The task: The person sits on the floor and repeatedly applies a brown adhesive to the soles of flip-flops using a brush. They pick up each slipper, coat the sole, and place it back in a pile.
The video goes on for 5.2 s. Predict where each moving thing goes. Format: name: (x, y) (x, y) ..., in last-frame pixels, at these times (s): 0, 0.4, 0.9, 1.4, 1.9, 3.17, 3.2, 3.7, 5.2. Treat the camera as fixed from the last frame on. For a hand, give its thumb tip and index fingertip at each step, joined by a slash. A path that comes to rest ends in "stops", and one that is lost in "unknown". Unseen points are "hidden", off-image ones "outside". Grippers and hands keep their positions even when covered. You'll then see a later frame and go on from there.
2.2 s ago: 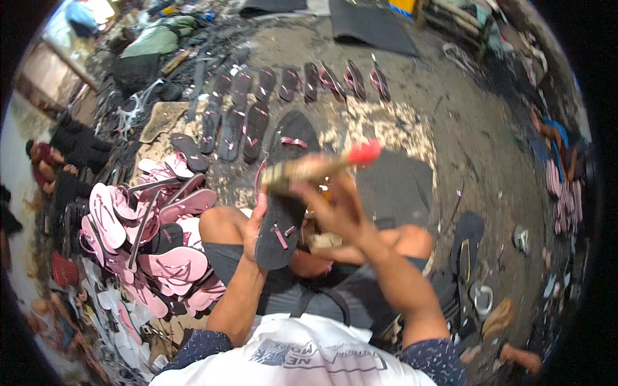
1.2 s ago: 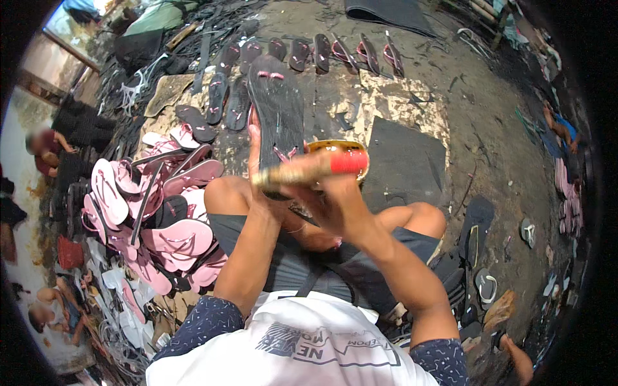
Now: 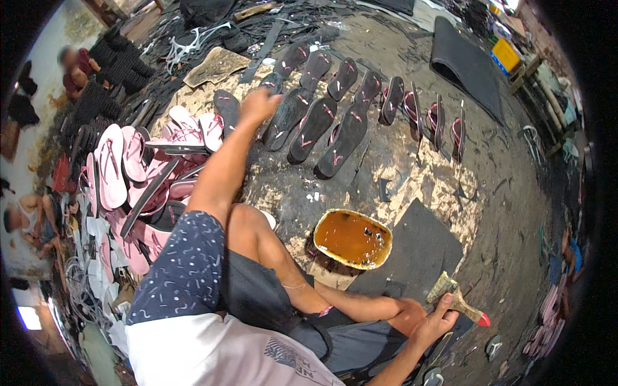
wooden brush with red tip: (458, 301) (462, 287) (460, 250) (451, 240) (365, 220) (429, 225) (427, 218) (321, 317) (455, 277)
pink flip-flop with black sole: (227, 109) (221, 107) (102, 177) (163, 248) (224, 246) (306, 281) (305, 279) (314, 235) (380, 147)
left hand: (283, 103)/(268, 102) (233, 126)/(215, 115) (129, 207)/(116, 182) (186, 266)/(169, 240) (220, 273)/(208, 247) (258, 258)/(283, 233) (258, 257)/(284, 232) (274, 192)/(319, 177) (213, 129)/(206, 128)
right hand: (450, 297)/(449, 294) (453, 283)/(452, 281) (435, 240)/(433, 238) (427, 236)/(419, 236) (360, 231)/(368, 226) (389, 236)/(398, 212) (383, 232)/(395, 210) (293, 314)/(298, 305) (449, 275)/(443, 276)

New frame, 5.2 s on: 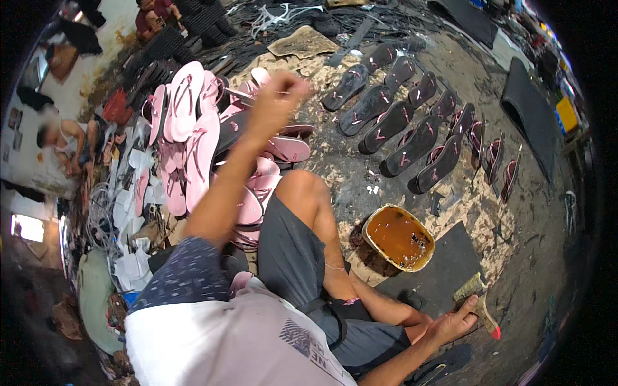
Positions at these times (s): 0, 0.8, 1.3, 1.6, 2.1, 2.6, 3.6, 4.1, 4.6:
wooden brush with red tip: (479, 303) (411, 221) (501, 277) (416, 274) (494, 251) (402, 306) (473, 290) (473, 285) (474, 262)
pink flip-flop with black sole: (201, 159) (217, 167) (381, 200) (391, 234) (376, 248) (402, 201) (453, 177) (463, 184) (463, 184)
left hand: (310, 93)/(302, 90) (184, 182)/(219, 149) (353, 178)/(383, 181) (372, 216)/(400, 208) (346, 223)/(379, 223) (383, 184)/(410, 177) (452, 166)/(452, 170) (438, 177)/(438, 170) (211, 181)/(195, 149)
right hand: (476, 298)/(468, 300) (402, 230)/(411, 223) (482, 259)/(479, 253) (396, 262)/(411, 248) (471, 241)/(479, 227) (359, 287)/(379, 274) (471, 277)/(470, 275) (469, 274)/(463, 277) (464, 257)/(461, 254)

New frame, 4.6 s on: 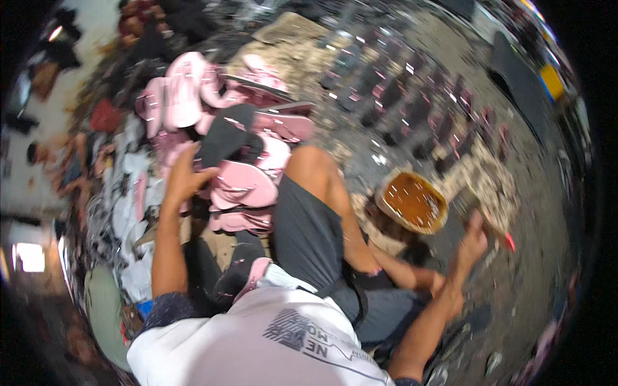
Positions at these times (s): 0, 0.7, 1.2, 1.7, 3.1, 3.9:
wooden brush with red tip: (485, 220) (470, 233) (478, 183) (493, 203) (502, 270) (493, 249)
pink flip-flop with black sole: (225, 137) (313, 197) (416, 196) (413, 208) (475, 140) (487, 171)
left hand: (216, 170)/(196, 141) (292, 232)/(304, 198) (389, 166)/(419, 177) (374, 174)/(407, 181) (456, 120)/(459, 129) (424, 134)/(423, 130)
right hand: (475, 215)/(471, 214) (470, 241)/(477, 234) (452, 181)/(462, 170) (483, 196)/(485, 183) (507, 258)/(503, 253) (494, 244)/(489, 244)

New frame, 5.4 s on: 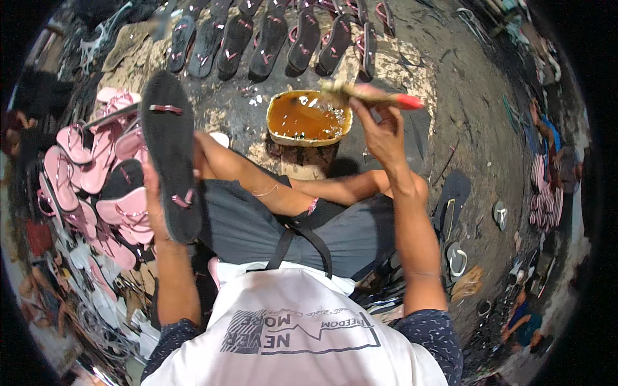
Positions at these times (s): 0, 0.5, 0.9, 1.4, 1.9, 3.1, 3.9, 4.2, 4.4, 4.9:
wooden brush with red tip: (369, 96) (326, 116) (381, 69) (305, 162) (293, 136) (431, 126) (360, 86) (313, 102) (351, 89) (308, 58)
pink flip-flop with black sole: (172, 154) (284, 142) (283, 148) (245, 111) (265, 92) (394, 58) stops
pink flip-flop with black sole: (60, 178) (60, 178) (60, 178) (60, 178) (60, 178) hidden (31, 184) (80, 198) (167, 161) (257, 129)
left hand: (147, 167)/(172, 143) (249, 128)/(284, 114) (241, 149)/(267, 122) (209, 114)/(250, 97) (231, 89)/(263, 72) (372, 78)/(373, 87) (36, 214)/(30, 206) (78, 214)/(80, 195) (181, 193)/(159, 165) (220, 127)/(240, 101)
right hand: (353, 115)/(355, 103) (296, 135)/(296, 114) (347, 76)/(347, 59) (271, 186)/(271, 162) (270, 151)/(274, 133) (424, 115)/(418, 117) (345, 94)/(346, 96) (313, 114)/(319, 106) (329, 105)/(333, 93) (286, 74)/(291, 61)

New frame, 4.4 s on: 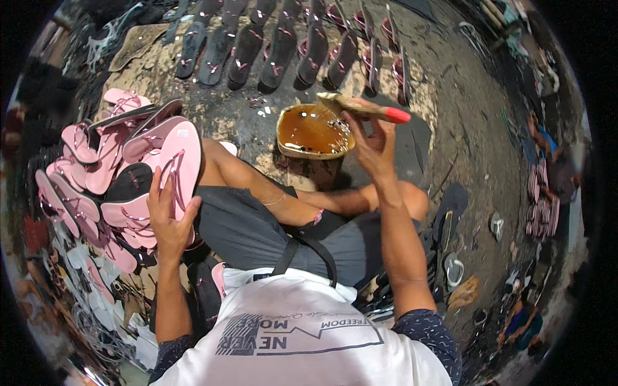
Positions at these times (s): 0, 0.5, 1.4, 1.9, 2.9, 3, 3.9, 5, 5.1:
wooden brush with red tip: (361, 108) (329, 80) (332, 107) (307, 91) (434, 155) (437, 157) (390, 107) (334, 143) (349, 115)
pink flip-flop with black sole: (179, 172) (287, 151) (286, 130) (300, 121) (209, 11) (206, 5) hidden outside outside
pink flip-flop with black sole: (79, 143) (79, 143) (79, 143) (79, 143) (79, 143) (79, 143) (67, 148) (287, 151) (291, 154)
left hand: (191, 204)/(170, 175) (238, 142)/(256, 116) (227, 130)/(265, 110) (254, 110)/(284, 93) (195, 28)/(194, 28) (202, 20)/(199, 20) (53, 153)/(50, 148) (250, 145)/(272, 122) (255, 148)/(279, 124)
right hand: (340, 123)/(344, 112) (308, 95)/(311, 82) (296, 135)/(306, 114) (283, 125)/(293, 108) (416, 148)/(419, 145) (420, 150)/(423, 148) (366, 109)/(363, 104) (305, 145)/(311, 124) (314, 133)/(318, 113)

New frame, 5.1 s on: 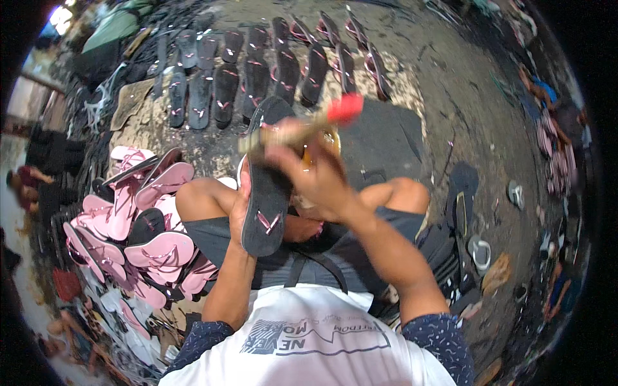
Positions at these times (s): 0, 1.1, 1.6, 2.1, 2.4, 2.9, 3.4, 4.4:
wooden brush with red tip: (301, 128) (262, 109) (401, 128) (421, 140) (422, 138) (365, 113) (349, 124) (335, 101)
pink flip-flop with black sole: (267, 177) (254, 148) (242, 161) (208, 42) (214, 47) stops
pink flip-flop with black sole: (82, 251) (82, 251) (82, 251) (82, 251) (77, 250) (71, 249) (187, 193) (257, 178)
left hand: (236, 179)/(254, 153) (226, 144)/(251, 122) (232, 166)/(248, 163) (204, 46)/(213, 51) (212, 76)/(221, 83) (81, 262)/(77, 260) (207, 220)/(185, 198) (223, 187)/(244, 166)
right hand: (273, 154)/(274, 136) (248, 139)/(245, 122) (371, 134)/(381, 120) (398, 137)/(404, 133) (404, 139)/(410, 139) (344, 117)/(342, 118) (339, 135)/(339, 126) (319, 107)/(317, 103)

